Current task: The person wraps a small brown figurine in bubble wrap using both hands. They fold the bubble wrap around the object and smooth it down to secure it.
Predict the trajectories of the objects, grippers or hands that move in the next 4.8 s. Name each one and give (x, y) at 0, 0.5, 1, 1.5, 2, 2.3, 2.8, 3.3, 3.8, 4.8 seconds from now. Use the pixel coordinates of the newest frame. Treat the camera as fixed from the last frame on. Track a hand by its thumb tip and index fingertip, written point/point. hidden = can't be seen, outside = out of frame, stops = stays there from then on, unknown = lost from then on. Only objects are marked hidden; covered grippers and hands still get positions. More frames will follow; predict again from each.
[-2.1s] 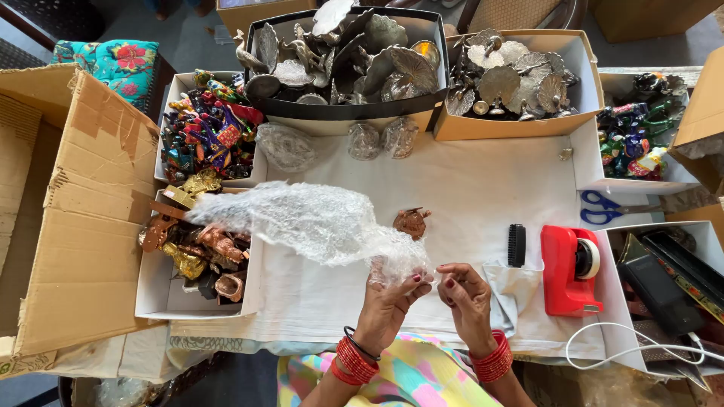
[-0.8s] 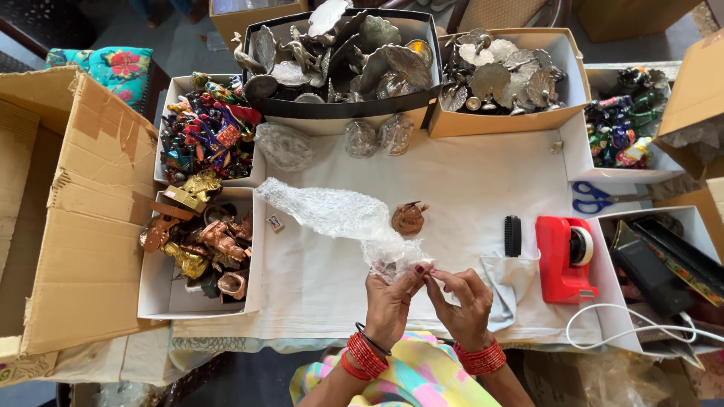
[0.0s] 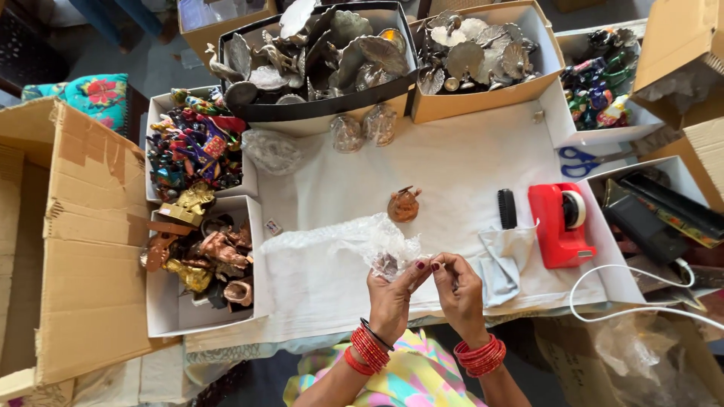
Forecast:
clear bubble wrap sheet: (360, 240) (377, 231) (373, 218) (375, 215) (380, 219) (373, 244) (392, 221) (395, 243) (398, 251) (397, 244)
left hand: (418, 264)/(415, 254) (442, 249)/(433, 237) (429, 250)/(418, 238) (436, 252)/(430, 243) (440, 255)/(431, 247) (417, 246)/(428, 258) (409, 245)/(388, 257) (426, 274)/(410, 249) (415, 249)/(411, 233) (427, 245)/(420, 217)
right hand: (435, 266)/(434, 263) (461, 247)/(456, 251) (491, 220)/(486, 222) (486, 223)/(487, 229) (445, 242)/(440, 224) (454, 236)/(451, 216) (460, 228)/(448, 212) (449, 253)/(455, 250) (472, 221)/(468, 232) (471, 212)/(466, 218)

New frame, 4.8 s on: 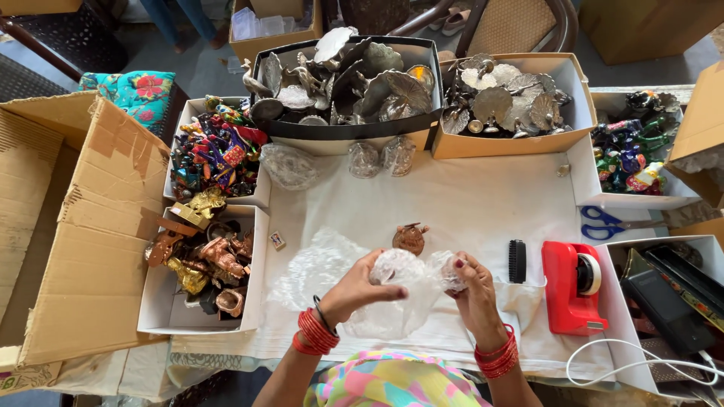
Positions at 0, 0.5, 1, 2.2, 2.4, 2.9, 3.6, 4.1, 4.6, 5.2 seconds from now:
clear bubble wrap sheet: (379, 283) (379, 285) (347, 291) (342, 259) (343, 266) (347, 272) (371, 268) (388, 270) (388, 264) (384, 280)
left hand: (405, 291)/(405, 260) (410, 261)/(412, 255) (417, 261)/(414, 259) (403, 246)/(399, 245) (408, 250)/(404, 249) (414, 261)/(402, 250) (384, 245)/(378, 239) (410, 277)/(408, 262) (377, 272)/(376, 257) (387, 265)/(397, 259)
right hand: (460, 263)/(455, 268) (445, 264)/(452, 278) (421, 288)/(429, 267) (424, 286)/(433, 258) (415, 285)/(416, 266) (419, 275)/(422, 269) (426, 293)/(426, 286) (454, 263)/(449, 263) (484, 248)/(474, 246) (480, 261)/(492, 223)

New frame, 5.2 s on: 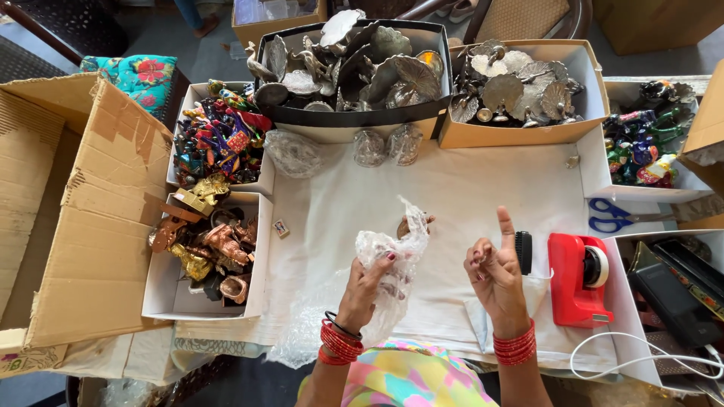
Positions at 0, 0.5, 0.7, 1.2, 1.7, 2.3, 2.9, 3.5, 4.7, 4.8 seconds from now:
clear bubble wrap sheet: (387, 271) (392, 278) (391, 279) (397, 280) (402, 277) (392, 272) (399, 273) stops
left hand: (390, 257)/(400, 251) (401, 260)/(410, 252) (397, 260)/(405, 253) (400, 259)/(407, 258) (395, 257)/(399, 249) (412, 277)/(414, 256) (411, 267)/(414, 262) (421, 267)/(418, 267) stops
right hand: (485, 253)/(498, 215) (469, 247)/(456, 233) (453, 255)/(442, 242) (430, 272)/(434, 278) (431, 273)/(439, 277) (427, 283)/(425, 267) (425, 291)/(425, 278) (428, 293)/(430, 284) (428, 301)/(427, 293) (426, 303)/(426, 293)

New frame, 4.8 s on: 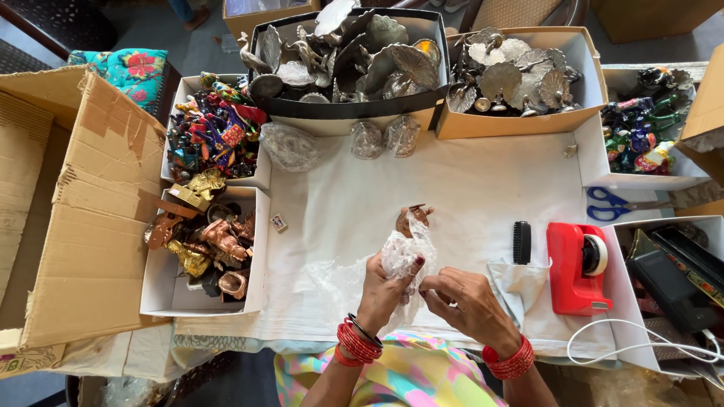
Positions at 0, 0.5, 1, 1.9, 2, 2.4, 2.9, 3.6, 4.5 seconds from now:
clear bubble wrap sheet: (398, 267) (407, 281) (388, 258) (391, 263) (390, 263) (385, 256) (382, 262) (352, 250) (389, 280)
left hand: (421, 261)/(417, 264) (417, 263)/(421, 255) (415, 265)/(409, 254) (410, 270)/(413, 264) (403, 267)/(408, 264) (377, 270)/(383, 255) (400, 263)/(399, 253) (347, 243)/(359, 230) (375, 248)/(409, 248)
right hand: (424, 296)/(424, 285) (427, 298)/(430, 291) (424, 291)/(428, 276) (430, 271)/(427, 274) (439, 263)/(436, 263) (454, 254)/(452, 256) (443, 262)/(443, 263) (489, 241)/(490, 243) (488, 234)/(482, 249)

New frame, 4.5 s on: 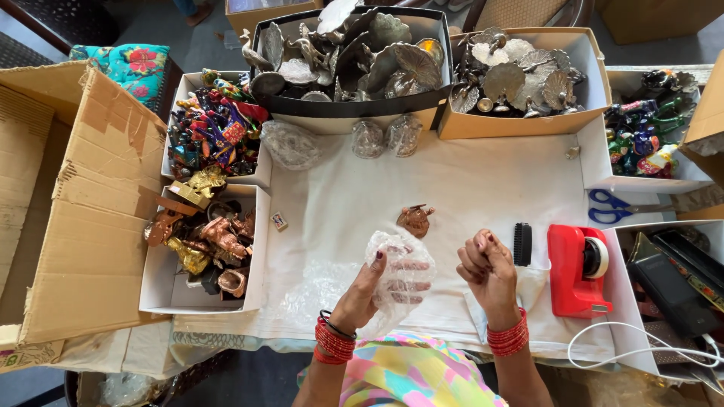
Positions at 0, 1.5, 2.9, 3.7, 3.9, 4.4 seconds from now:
clear bubble wrap sheet: (390, 280) (362, 280) (385, 276) (395, 280) (394, 280) (390, 273)
left hand: (377, 249)/(411, 249) (400, 266)/(402, 254) (416, 264)/(417, 263) (431, 284)/(415, 255) (421, 273)/(411, 257) (421, 269)/(411, 257)
right hand: (491, 237)/(484, 251) (449, 281)/(447, 285) (446, 278)/(437, 260) (444, 289)/(443, 278) (446, 285)/(445, 279) (455, 280)/(451, 258)

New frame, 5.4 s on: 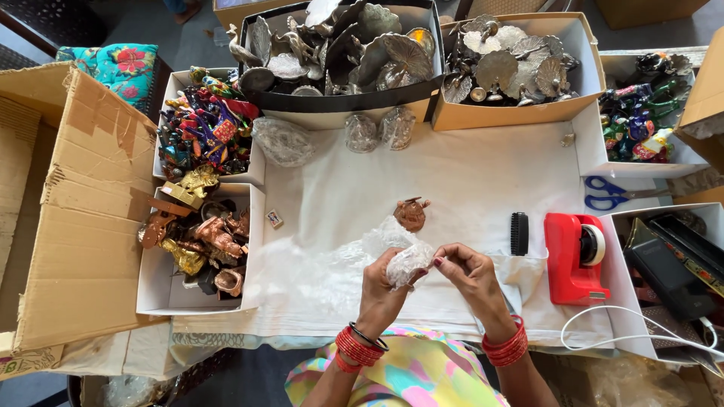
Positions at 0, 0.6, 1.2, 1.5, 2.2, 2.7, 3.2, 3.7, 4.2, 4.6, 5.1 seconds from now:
clear bubble wrap sheet: (382, 258) (379, 262) (378, 257) (378, 255) (373, 248) (361, 261) (344, 280) (343, 269) (350, 262) (350, 259) (359, 217)
left hand: (426, 269)/(418, 260) (417, 265)/(409, 258) (423, 266)/(414, 260) (425, 270)/(415, 266) (414, 267)/(390, 241) (409, 269)/(416, 254) (407, 266)/(414, 252) (407, 271)/(422, 262) (422, 282)/(425, 280) (422, 285)/(421, 278) (411, 265)/(412, 256)
right hand: (440, 261)/(435, 258) (435, 262)/(429, 259) (426, 265)/(425, 254) (434, 257)/(431, 256) (437, 257)/(433, 253) (433, 273)/(429, 264) (420, 291)/(431, 259) (428, 274)/(427, 263) (442, 256)/(439, 255) (456, 250)/(451, 247) (433, 276)/(429, 268)

